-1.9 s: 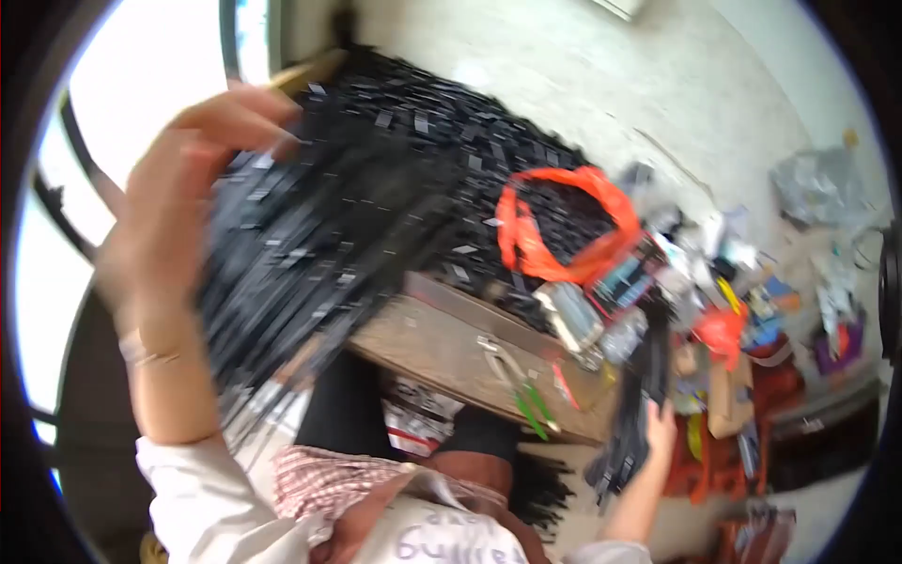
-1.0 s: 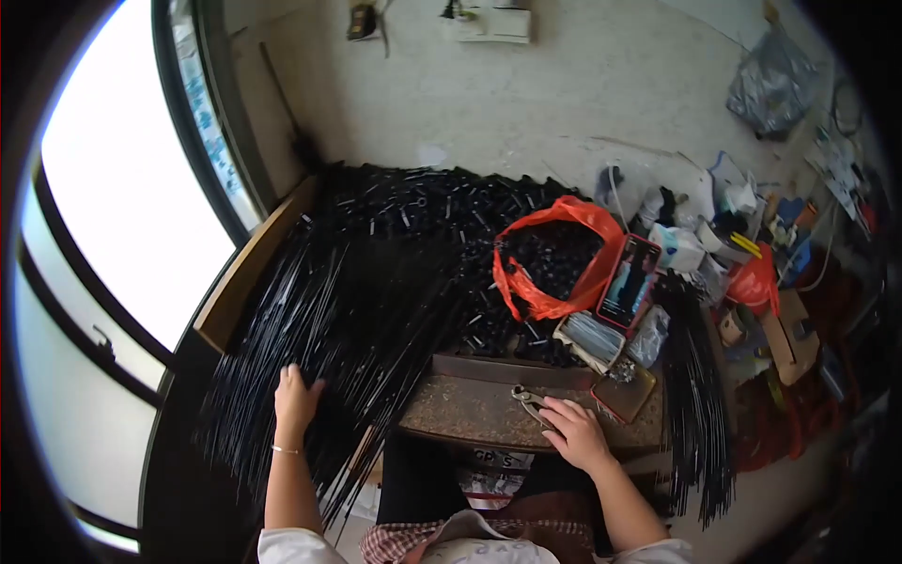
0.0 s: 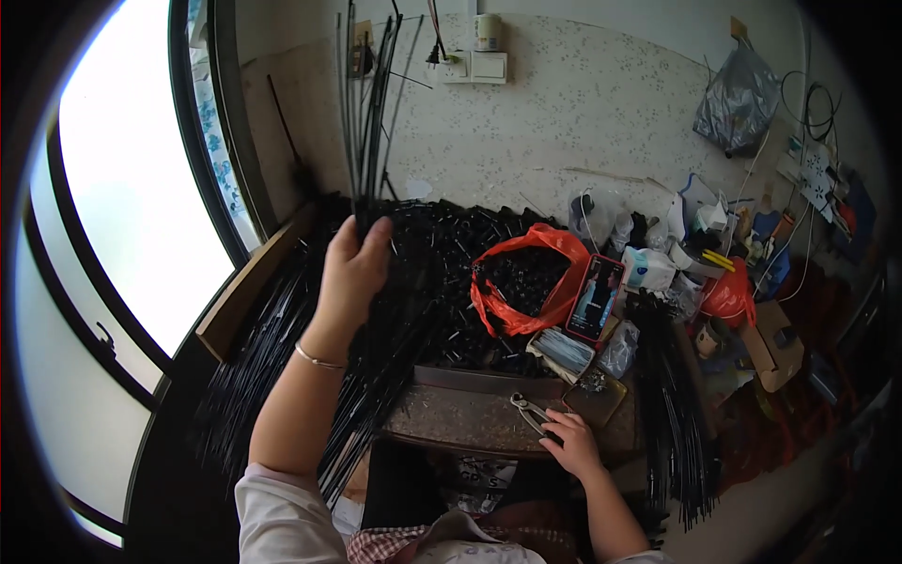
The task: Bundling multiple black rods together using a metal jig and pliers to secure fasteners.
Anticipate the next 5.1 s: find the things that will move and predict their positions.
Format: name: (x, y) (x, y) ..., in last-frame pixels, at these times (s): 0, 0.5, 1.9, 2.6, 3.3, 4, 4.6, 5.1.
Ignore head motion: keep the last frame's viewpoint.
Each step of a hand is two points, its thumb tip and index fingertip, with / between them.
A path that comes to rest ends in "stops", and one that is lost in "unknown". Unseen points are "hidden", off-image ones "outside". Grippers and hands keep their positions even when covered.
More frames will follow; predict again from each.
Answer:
bundle of black umbrella ribs: (362, 211) (422, 324) (399, 295) (478, 309) (480, 405) (461, 399) stops
left hand: (397, 239)/(398, 248) (460, 362)/(456, 360) (419, 332)/(429, 330) (503, 350)/(509, 344) (484, 446)/(486, 426) (470, 449)/(484, 441) stops
right hand: (551, 457)/(553, 441) (461, 482)/(479, 445) (576, 379)/(569, 373) (479, 459)/(485, 440) (530, 324)/(491, 333) (492, 344)/(492, 335) (499, 352)/(511, 338) (498, 363)/(505, 356)

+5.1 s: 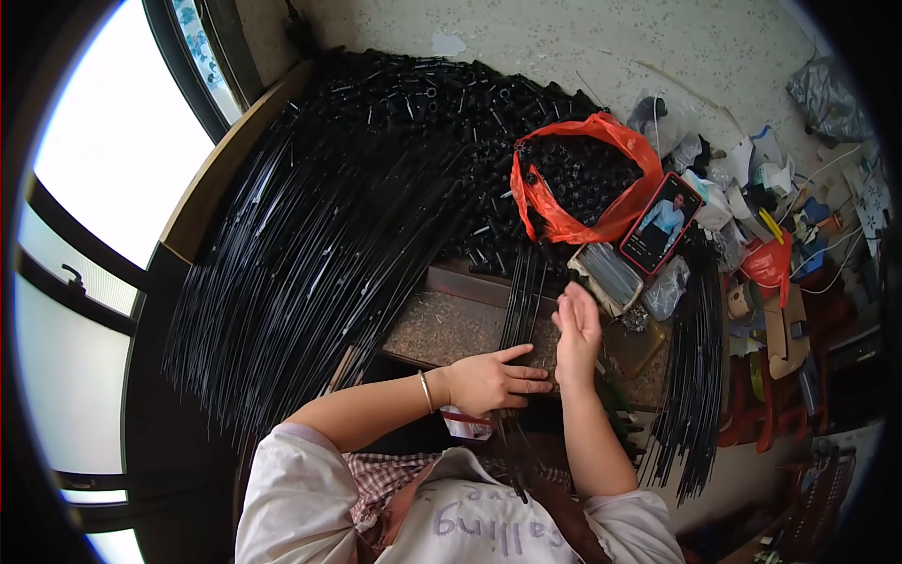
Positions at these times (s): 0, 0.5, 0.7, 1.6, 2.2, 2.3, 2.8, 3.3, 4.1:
bundle of black umbrella ribs: (512, 352) (511, 346) (518, 361) (598, 365) (577, 368) (561, 383) (532, 450) (513, 465) (511, 374)
thin metal wire: hidden hidden hidden hidden (640, 353) (622, 388) (612, 459) (577, 504) hidden
left hand: (516, 423)/(532, 415) (518, 414)/(540, 406) (532, 418)/(548, 404) (622, 469)/(636, 450) (624, 408)/(637, 389) (616, 416)/(627, 396) (592, 483)/(605, 463) (584, 524)/(591, 497) (499, 452)/(532, 400)
right hand: (576, 311)/(581, 297) (575, 303)/(575, 290) (577, 344)/(552, 337) (643, 297)/(638, 288) (667, 380)/(669, 373) (654, 418)/(653, 412) (648, 487)/(646, 487) (604, 523)/(599, 522) (645, 297)/(646, 294)

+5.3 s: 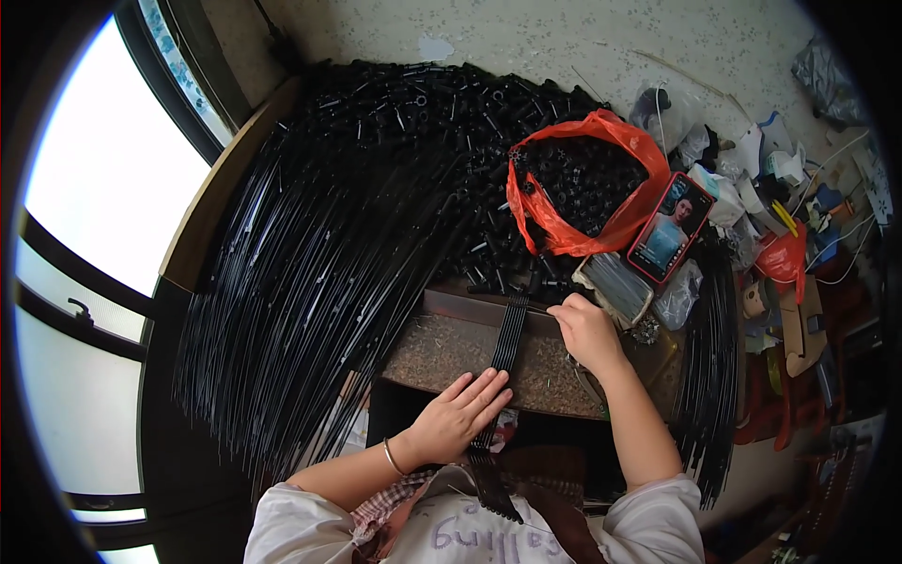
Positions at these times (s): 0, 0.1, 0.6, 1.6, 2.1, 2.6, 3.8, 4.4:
bundle of black umbrella ribs: (498, 384) (496, 386) (494, 390) (485, 397) (483, 410) (482, 409) (473, 415) (459, 505)
thin metal wire: (538, 306) (532, 308) (524, 303) (527, 329) (521, 327) (516, 326) (494, 335) hidden
left hand: (487, 441)/(515, 403) (488, 448)/(516, 406) (486, 443)/(516, 405) (469, 470)/(506, 416) (471, 481)/(503, 435) (472, 466)/(501, 430) (462, 479)/(494, 439) (480, 539)/(498, 496)
right hand: (571, 331)/(562, 326) (565, 333)/(556, 326) (558, 328)/(551, 325) (565, 355)/(556, 347) (615, 332)/(622, 323) (559, 350)/(554, 343) (547, 360)/(543, 354) outside

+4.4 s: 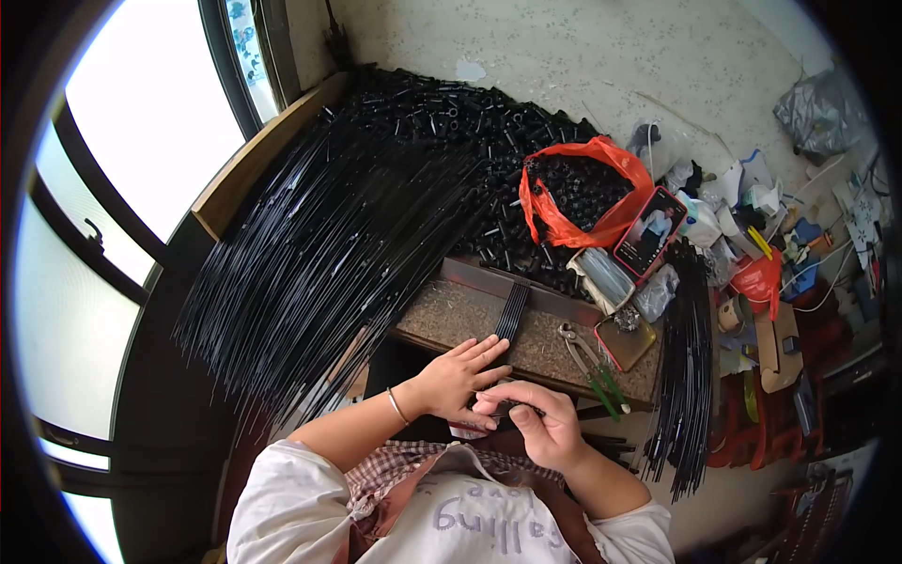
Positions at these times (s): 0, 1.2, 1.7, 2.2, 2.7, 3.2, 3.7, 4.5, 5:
bundle of black umbrella ribs: (499, 352) (644, 333) (547, 351) (536, 298) (533, 349) (509, 433) (515, 439) (487, 433) (494, 414)
short black plastic hub: hidden hidden hidden hidden hidden (505, 234) (506, 323) (499, 352) (510, 338)
long black plastic runner sleeve: hidden hidden hidden hidden hidden hidden (495, 322) (459, 345) (469, 328)
thin metal wire: hidden hidden hidden hidden (539, 300) (527, 352) (542, 361) (508, 356) hidden
left hand: (499, 431)/(519, 382) (604, 418)/(616, 367) (579, 298)/(601, 292) (542, 152)/(543, 139) (540, 174)/(545, 166) (510, 276)/(510, 271) (514, 336)/(509, 326) (496, 367)/(504, 356) (505, 355)/(508, 346)
right hand: (527, 426)/(505, 407) (668, 331)/(644, 317) (560, 319)/(547, 313) (542, 283)/(532, 282) (558, 315)/(547, 315) (546, 372)/(536, 371) (566, 383)/(559, 379) (529, 370)/(532, 365) (526, 361)/(533, 355)

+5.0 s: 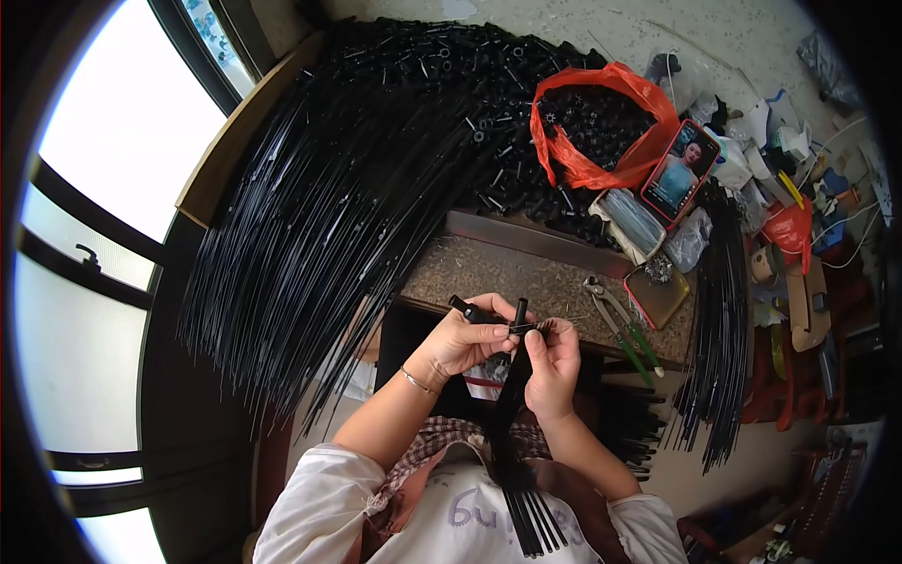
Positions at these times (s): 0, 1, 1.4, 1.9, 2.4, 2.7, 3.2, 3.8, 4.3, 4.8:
bundle of black umbrella ribs: (503, 416) (513, 411) (518, 416) (537, 441) (521, 447) (526, 452) (524, 440) (529, 473) (477, 466) (455, 500)
short black plastic hub: (520, 319) (527, 317) (536, 321) (528, 362) hidden hidden hidden hidden hidden hidden
long black plastic runner sleeve: (467, 309) (487, 332) (498, 328) (489, 325) (560, 308) (554, 327) (556, 296) (538, 352) (519, 378) (473, 464)
left hand: (514, 341)/(518, 329) (531, 352)/(533, 328) (537, 355)/(541, 334) (527, 385)/(536, 368) (575, 355)/(580, 325) (567, 361)/(578, 332) (565, 350)/(567, 318) (555, 401)/(547, 376) (518, 433)/(518, 399) (456, 480)/(465, 470)
right hand: (540, 348)/(550, 338) (549, 348)/(554, 338) (557, 351)/(542, 347) (555, 385)/(529, 378) (556, 383)/(549, 385) (555, 387)/(547, 387) (555, 369)/(547, 371) (557, 420)/(539, 407) (525, 419)/(512, 400) (484, 472)/(469, 439)

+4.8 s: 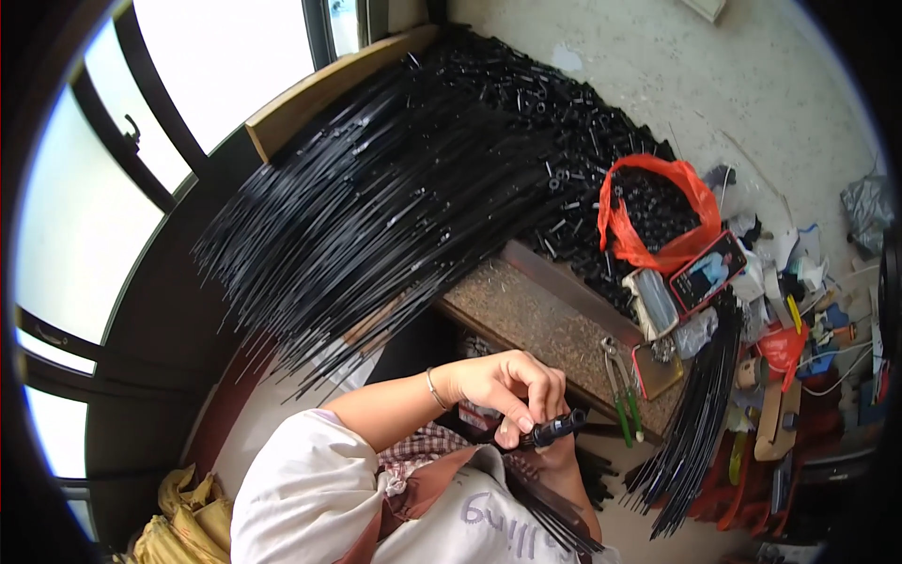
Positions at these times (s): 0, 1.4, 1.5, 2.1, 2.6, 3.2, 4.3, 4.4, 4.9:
bundle of black umbrella ribs: (519, 465) (588, 357) (597, 337) (626, 340) (648, 334) (606, 351) (623, 332) (614, 313) (620, 311)
green-handled pliers: (622, 388) (622, 388) (622, 388) (622, 388) (611, 369) (577, 421) (560, 420) (591, 403) (571, 414)
long black plastic runner sleeve: (558, 427) (610, 324) (610, 317) (636, 327) (675, 309) (631, 327) (665, 311) (655, 294) (662, 293)
left hand: (540, 440)/(546, 433) (602, 387)/(608, 373) (606, 371)/(618, 363) (664, 401)/(657, 384) (648, 453)/(677, 324) (606, 515)/(668, 316) (629, 507)/(666, 352) (635, 466)/(660, 333) (657, 434)/(661, 359)
right hand: (546, 445)/(534, 416) (594, 385)/(612, 380) (610, 371)/(637, 344) (665, 425)/(684, 410) (632, 473)/(639, 457) (653, 524)/(631, 524) (564, 527)/(559, 492) (630, 444)/(668, 422) (601, 493)/(587, 441)

